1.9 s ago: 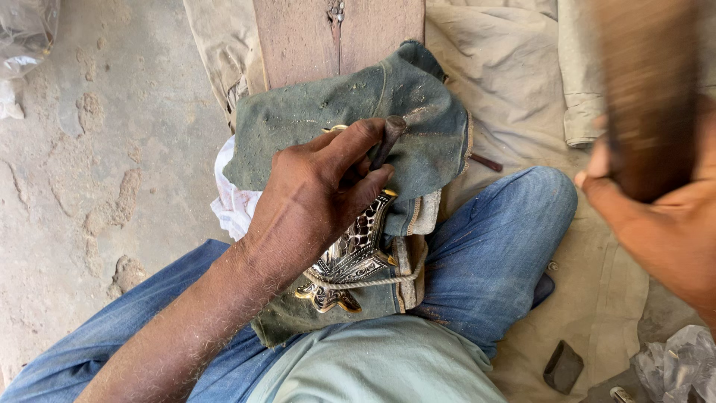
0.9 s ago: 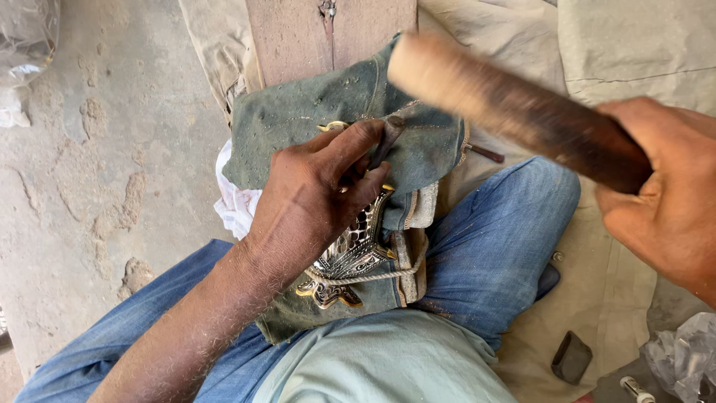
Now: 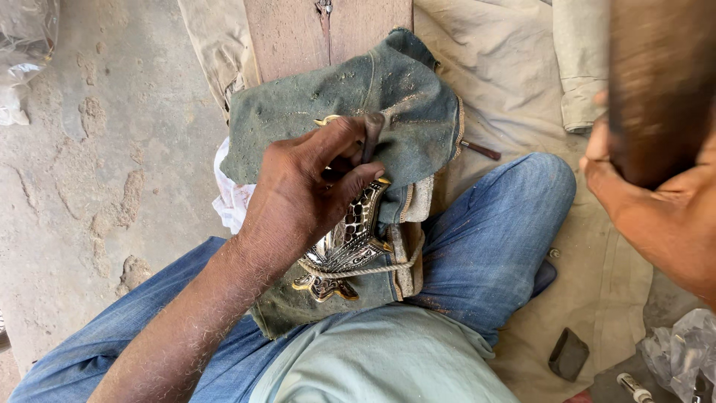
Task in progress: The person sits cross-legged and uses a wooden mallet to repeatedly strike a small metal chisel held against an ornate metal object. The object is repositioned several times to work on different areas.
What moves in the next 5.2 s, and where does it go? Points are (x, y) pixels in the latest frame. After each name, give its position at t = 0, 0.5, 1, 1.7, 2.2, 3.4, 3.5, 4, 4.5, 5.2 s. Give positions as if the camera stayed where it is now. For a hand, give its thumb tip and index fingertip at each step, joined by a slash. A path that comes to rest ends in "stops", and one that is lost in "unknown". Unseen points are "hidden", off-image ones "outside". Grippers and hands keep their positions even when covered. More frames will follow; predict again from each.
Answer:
wooden stick mallet: (660, 95) (520, 105) (523, 231) (571, 264) (613, 272) (588, 239) (531, 241) (595, 248) (517, 249) (569, 195)
small metal chisel: (370, 137) (369, 136) (383, 205) (422, 230) (413, 224) (398, 220) (399, 218) (398, 225) (399, 226) (318, 191)
left hand: (379, 174)/(361, 149) (379, 162)/(369, 141) (377, 231)/(387, 197) (391, 234)/(420, 212) (398, 237)/(435, 208) (388, 241)/(420, 206) (385, 238)/(418, 202) (385, 246)/(422, 211) (385, 245)/(422, 207) (339, 216)/(307, 211)
right hand: (587, 156)/(583, 136) (610, 181)/(596, 135) (486, 266)/(503, 239) (492, 307)/(510, 283) (504, 289)/(521, 288) (506, 289)/(522, 281) (506, 294)/(523, 275) (506, 283)/(524, 273) (500, 293)/(518, 282) (549, 249)/(559, 213)

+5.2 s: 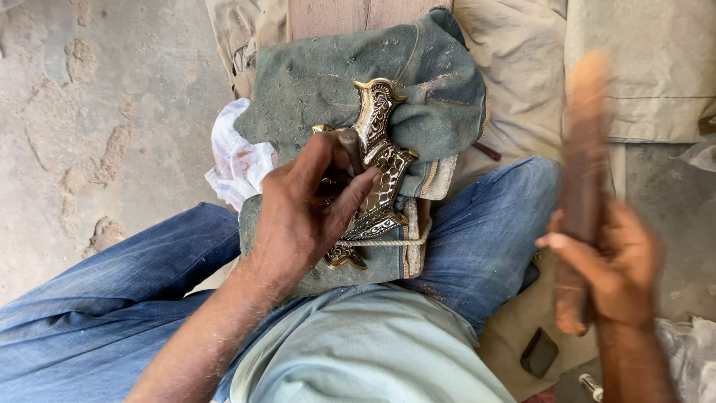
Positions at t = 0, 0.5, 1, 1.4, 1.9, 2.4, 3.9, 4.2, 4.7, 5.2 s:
wooden stick mallet: (582, 190) (472, 82) (452, 100) (483, 90) (473, 102) (448, 135) (593, 222) (625, 294) (516, 248) (522, 249)
small metal chisel: (352, 151) (362, 152) (373, 147) (374, 148) (386, 146) (384, 159) (436, 180) (434, 177) (197, 147) (299, 132)
left hand: (370, 181)/(339, 171) (377, 174)/(355, 137) (384, 175)/(369, 135) (385, 179)/(373, 143) (391, 180)/(387, 135) (386, 184)/(385, 142) (418, 197)/(452, 167) (423, 196)/(452, 162) (201, 163)/(200, 165) (318, 176)/(311, 143)
right hand: (557, 240)/(570, 207) (586, 171)/(592, 124) (545, 175)/(543, 123) (545, 169)/(545, 122) (542, 177)/(542, 132) (551, 191)/(549, 148) (498, 270)/(520, 244) (553, 269)/(576, 266) (481, 267)/(489, 260) (483, 265)/(491, 259)

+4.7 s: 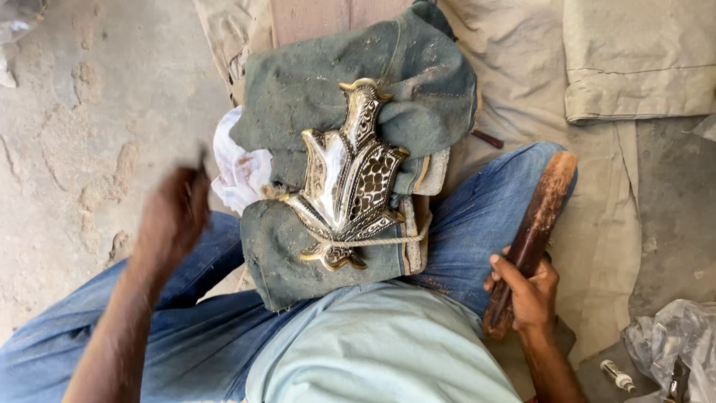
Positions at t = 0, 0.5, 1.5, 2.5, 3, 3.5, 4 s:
wooden stick mallet: (530, 241) (536, 242) (506, 227) (548, 226) (553, 142) (514, 150) (635, 147)
small metal chisel: (201, 162) (287, 144) (455, 178) (466, 158) (398, 140) (408, 138) (415, 142)
left hand: (206, 178)/(206, 179) (309, 186)/(300, 153) (441, 183)/(474, 167) (445, 175)/(471, 148) (400, 173)/(393, 138) (406, 168)/(408, 131) (407, 169)/(415, 134)
right hand: (494, 262)/(503, 255) (496, 260)/(504, 253) (494, 268)/(515, 263) (490, 261)/(506, 248) (551, 209)/(574, 189) (566, 206)/(571, 172) (561, 193)/(572, 184)

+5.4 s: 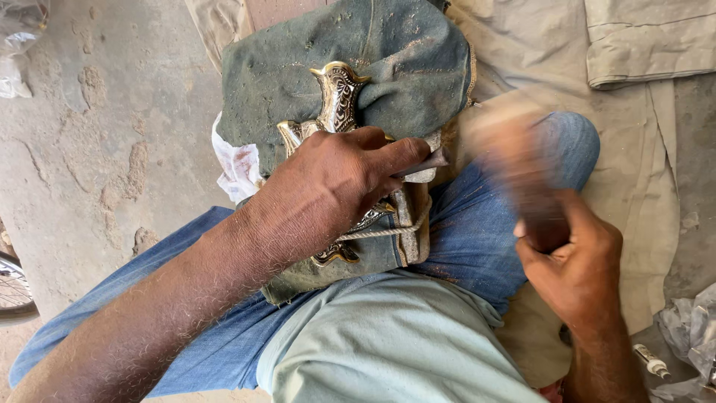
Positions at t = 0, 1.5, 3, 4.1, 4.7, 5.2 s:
wooden stick mallet: (524, 181) (506, 168) (596, 142) (454, 105) (537, 77) (492, 124)
small metal chisel: (420, 166) (404, 163) (354, 138) (352, 137) (367, 130) (360, 141)
left hand: (400, 189)/(427, 145) (394, 185)/(418, 143) (369, 172)/(354, 139) (368, 161)/(353, 117) (372, 168)/(363, 119) (374, 169)/(370, 118)
right hand: (519, 228)/(530, 201) (536, 211)/(545, 183) (538, 201)/(563, 163) (577, 171)/(579, 117) (560, 145)/(571, 108) (596, 174)/(576, 129)

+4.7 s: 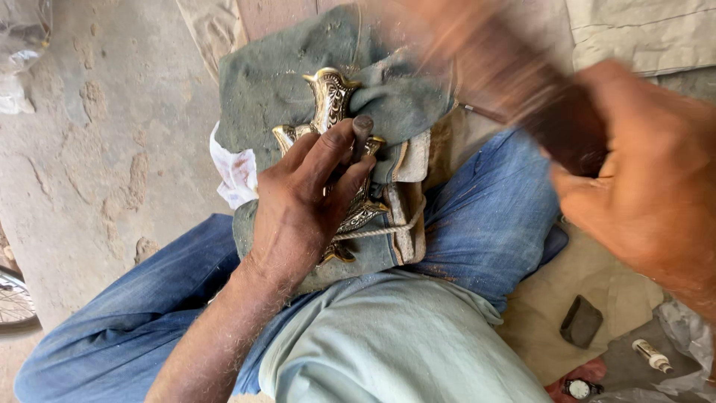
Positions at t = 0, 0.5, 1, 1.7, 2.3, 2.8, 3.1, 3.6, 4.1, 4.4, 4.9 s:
wooden stick mallet: (515, 84) (477, 128) (488, 122) (519, 106) (608, 112) (480, 128) (474, 125) (571, 113) (536, 122) (494, 161) (507, 147)
small metal chisel: (359, 138) (353, 148) (368, 144) (369, 145) (326, 169) (340, 164) (343, 166) (354, 166) (360, 170) stops
left hand: (365, 173)/(355, 128) (367, 174)/(362, 126) (369, 177)/(365, 129) (370, 176)/(372, 127) (346, 196)/(327, 160) (353, 190)/(334, 144) (356, 195)/(339, 149) (357, 202)/(347, 152) (359, 205)/(352, 154) (361, 202)/(354, 149) (364, 202)/(364, 150)
right hand: (540, 146)/(547, 111) (576, 172)/(554, 130) (574, 178)/(562, 138) (572, 174)/(582, 134) (555, 193)/(587, 147) (534, 204)/(555, 168) (527, 193)/(564, 160) (537, 205)/(562, 178) (550, 211)/(567, 190) (553, 217)/(557, 193) (553, 213)/(575, 187)

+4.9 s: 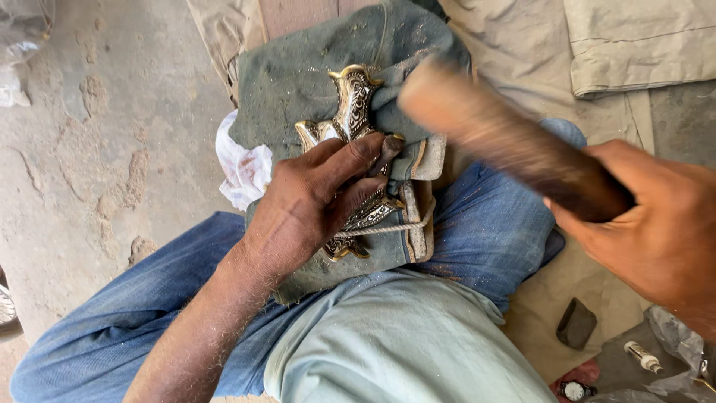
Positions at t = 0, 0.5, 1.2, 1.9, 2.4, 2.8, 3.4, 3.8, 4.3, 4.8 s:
wooden stick mallet: (517, 143) (604, 121) (520, 84) (566, 60) (514, 119) (515, 102) (506, 104) (499, 130) (525, 110) (593, 99)
small metal chisel: (385, 156) (387, 158) (332, 153) (350, 151) (365, 149) (361, 142) (369, 149) (376, 147) (378, 155) (383, 159)
left hand: (384, 186)/(388, 135) (385, 185)/(391, 138) (361, 175)/(331, 166) (363, 180)/(349, 145) (368, 177)/(358, 132) (367, 176)/(355, 130) (371, 179)/(367, 131) (375, 181)/(374, 131) (377, 181)/(382, 130) (378, 185)/(387, 135)
right hand: (559, 206)/(580, 181) (557, 185)/(587, 163) (590, 149)/(586, 87) (577, 129)/(590, 98) (580, 173)/(585, 123) (579, 167)/(578, 114) (562, 175)/(576, 128) (567, 183)/(568, 137) (543, 173)/(562, 133) (542, 184)/(556, 150)

